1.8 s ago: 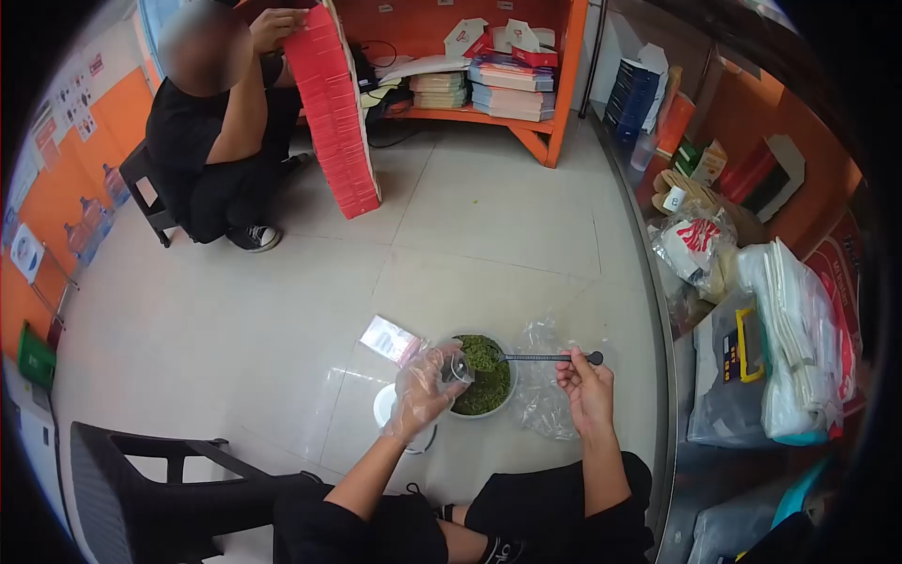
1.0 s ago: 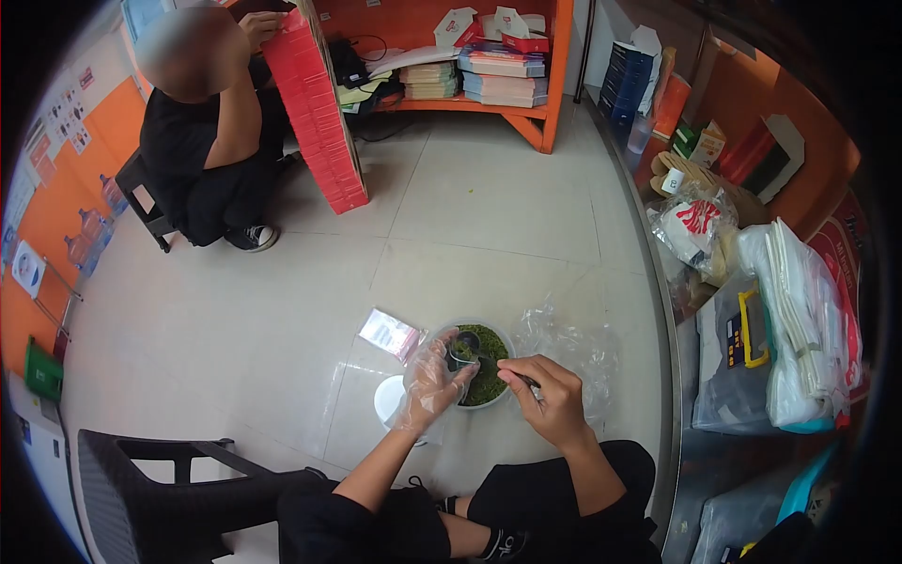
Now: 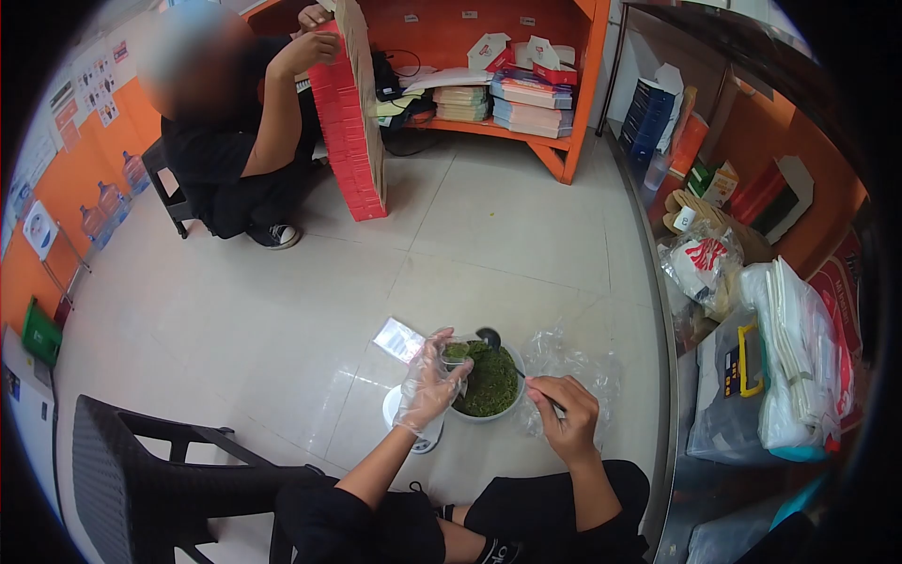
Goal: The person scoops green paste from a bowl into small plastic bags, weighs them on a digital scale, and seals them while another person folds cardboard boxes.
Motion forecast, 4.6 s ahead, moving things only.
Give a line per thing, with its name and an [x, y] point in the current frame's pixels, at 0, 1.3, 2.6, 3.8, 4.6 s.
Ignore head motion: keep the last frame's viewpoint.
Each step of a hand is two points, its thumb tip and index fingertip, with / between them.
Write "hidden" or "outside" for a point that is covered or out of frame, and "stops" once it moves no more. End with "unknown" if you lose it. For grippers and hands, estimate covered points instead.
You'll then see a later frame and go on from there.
black long-handled spoon: [519, 372] [492, 391] stops
small clear zip bag: [455, 354] [473, 371] [409, 415] [405, 420] [422, 402]
left hand: [469, 366]/[451, 331] [423, 391]/[374, 333] [292, 365]/[271, 344] [323, 360]/[329, 357] [412, 386]/[416, 385]
right hand: [525, 398]/[532, 383] [503, 376]/[506, 371] [439, 441]/[444, 440] [411, 418]/[417, 421] [446, 385]/[447, 382]

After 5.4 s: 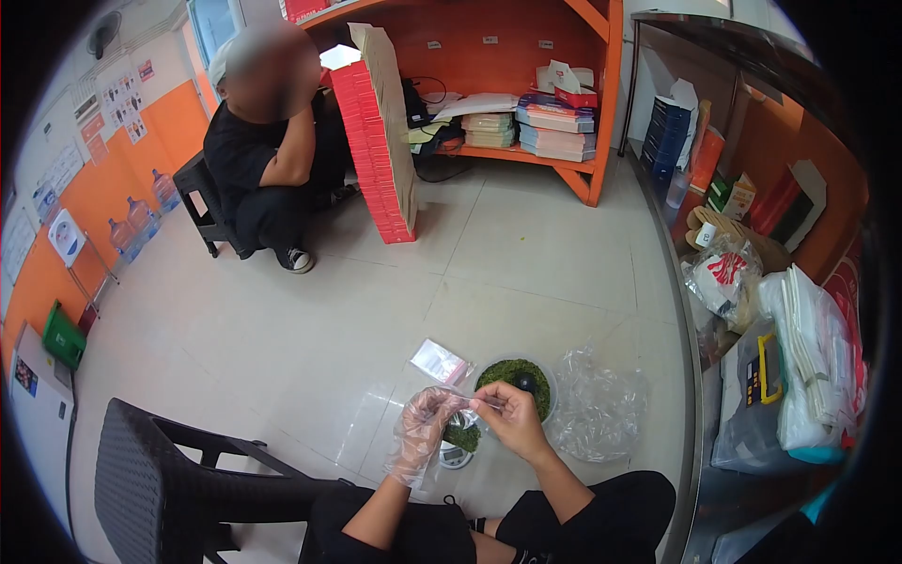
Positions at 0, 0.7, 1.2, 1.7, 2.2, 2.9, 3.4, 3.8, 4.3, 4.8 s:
small clear zip bag: [461, 423] [462, 427] [460, 422] [460, 422] [459, 425] [451, 420] [446, 435] [430, 439] [382, 418] [382, 418]
left hand: [454, 402]/[454, 400] [457, 404]/[456, 400] [462, 418]/[458, 414] [458, 411]/[454, 407] [451, 404]/[450, 405] [436, 398]/[437, 398] [443, 409]/[447, 407] [314, 377]/[323, 376] [286, 382]/[294, 375] [293, 380]/[301, 373]
right hand: [473, 405]/[475, 399] [468, 409]/[471, 407] [474, 417]/[477, 414] [470, 413]/[475, 411] [467, 416]/[476, 416] [477, 409]/[488, 408] [467, 420]/[474, 421] [455, 437]/[453, 430] [436, 409]/[448, 394] [441, 377]/[453, 367]

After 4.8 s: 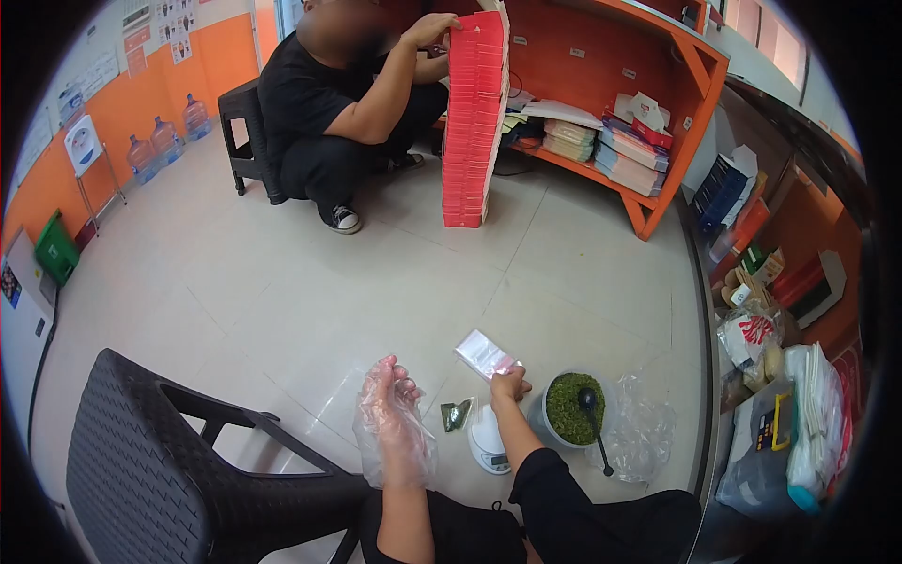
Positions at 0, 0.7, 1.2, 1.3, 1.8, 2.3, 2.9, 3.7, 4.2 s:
small clear zip bag: hidden [494, 381] [458, 455] [483, 445] [613, 423] [595, 458] [596, 458] [604, 445] [598, 437]
left hand: [387, 367]/[392, 358] [403, 367]/[405, 360] [411, 368]/[412, 361] [426, 367]/[424, 362] [601, 428]/[599, 417] [587, 456]/[577, 443] [588, 453]/[586, 452] stops
right hand: [496, 377]/[509, 369] [506, 376]/[517, 366] [450, 436]/[450, 401] [471, 426]/[471, 390] [624, 442]/[632, 433] [617, 460]/[614, 459] [609, 460]/[612, 463] [604, 462]/[607, 456] [603, 452]/[617, 438]

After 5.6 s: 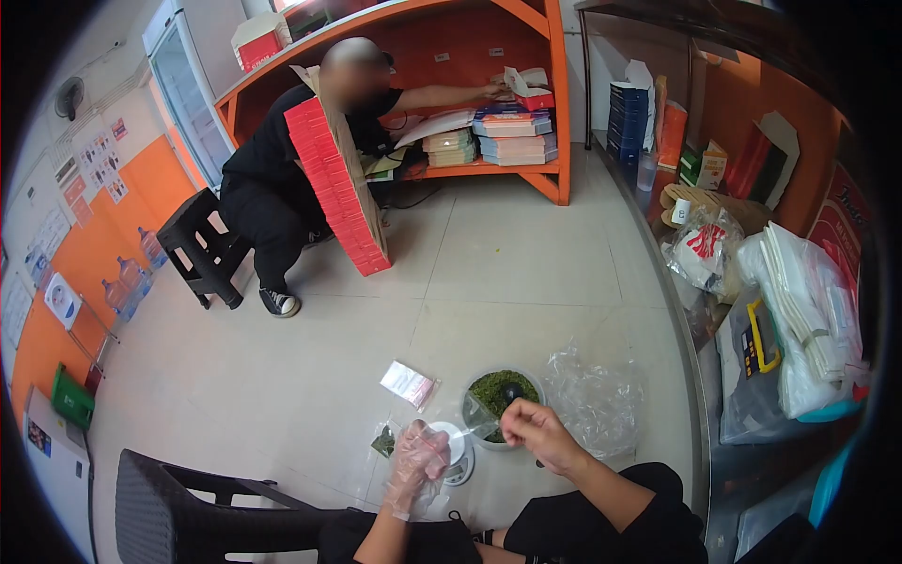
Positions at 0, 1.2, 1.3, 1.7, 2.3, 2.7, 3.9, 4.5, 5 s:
black long-handled spoon: [514, 399] [514, 399] [514, 399] [514, 399] [529, 426] [536, 405] [530, 398] [536, 413] [541, 418]
small clear zip bag: [476, 427] [482, 455] [482, 456] [478, 451] [425, 436] [420, 434] [428, 433] stops
left hand: [439, 434]/[417, 448] [498, 475]/[487, 432] [498, 474]/[487, 432] [494, 467]/[483, 433] [447, 435]/[428, 416] [441, 431]/[419, 410] [449, 431]/[427, 410] stops
right hand: [507, 417]/[507, 428] [495, 445]/[505, 446] [494, 444]/[504, 443] [494, 443]/[502, 443] [518, 452]/[540, 433] [540, 419]/[548, 408] [531, 409]/[534, 402] [543, 416]/[541, 416] [568, 415]/[558, 421]

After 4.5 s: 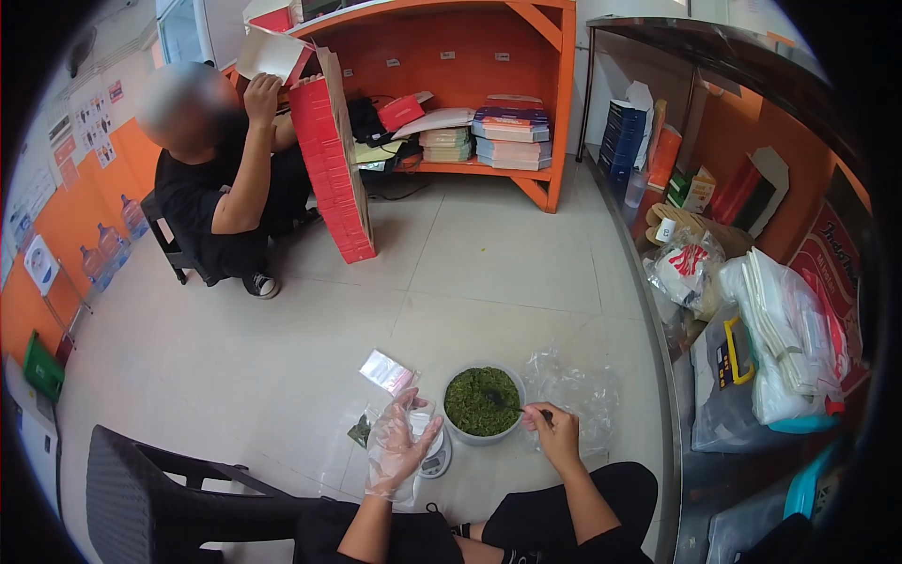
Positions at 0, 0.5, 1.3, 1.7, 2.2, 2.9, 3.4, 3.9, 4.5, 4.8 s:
black long-handled spoon: [519, 409] [522, 415] [528, 411] [530, 412] [531, 415] [535, 402] [554, 363] [525, 352] [526, 391] [550, 370]
small clear zip bag: [420, 423] [421, 427] [433, 421] [434, 421] [431, 424] [428, 422] [475, 377] [492, 384] [481, 381] [452, 384]
left hand: [439, 418]/[415, 390] [441, 419]/[417, 396] [449, 422]/[425, 391] [450, 421]/[427, 395] [448, 422]/[425, 398] [447, 420]/[427, 400] [487, 385]/[481, 356] [505, 389]/[494, 357] [496, 381]/[477, 352] [472, 378]/[453, 353]
right hand: [528, 411]/[525, 411] [550, 412]/[539, 417] [562, 410]/[551, 416] [566, 410]/[554, 416] [565, 414]/[552, 422] [571, 404]/[557, 409] [591, 343]/[579, 355] [532, 321]/[538, 336] [531, 389]/[533, 386] [584, 373]/[572, 376]

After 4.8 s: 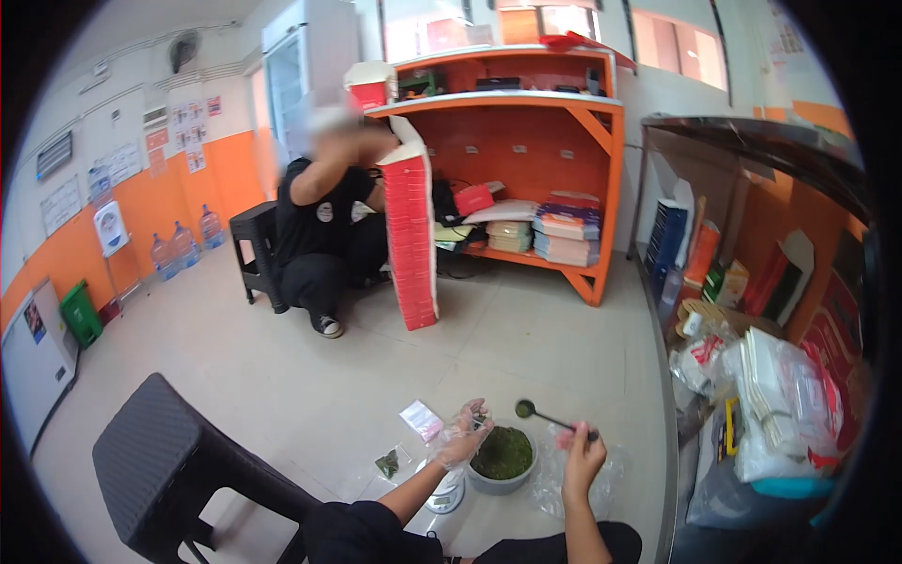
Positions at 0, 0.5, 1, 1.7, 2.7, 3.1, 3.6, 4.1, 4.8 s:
black long-handled spoon: [554, 420] [525, 467] stops
small clear zip bag: [476, 426] [423, 434] [473, 420] [495, 408] [489, 412] [410, 446] [407, 455] stops
left hand: [493, 423]/[482, 402] [444, 425]/[443, 402] [499, 426]/[502, 404] [502, 441]/[512, 414] [420, 415]/[413, 408] [373, 414]/[370, 413] stops
right hand: [581, 426]/[572, 429] [534, 472]/[531, 473] [543, 448]/[549, 440] [517, 424]/[517, 421] [519, 425]/[522, 423] [455, 459]/[458, 461] [454, 474]/[453, 477] [477, 514]/[477, 512] [465, 508]/[466, 510]

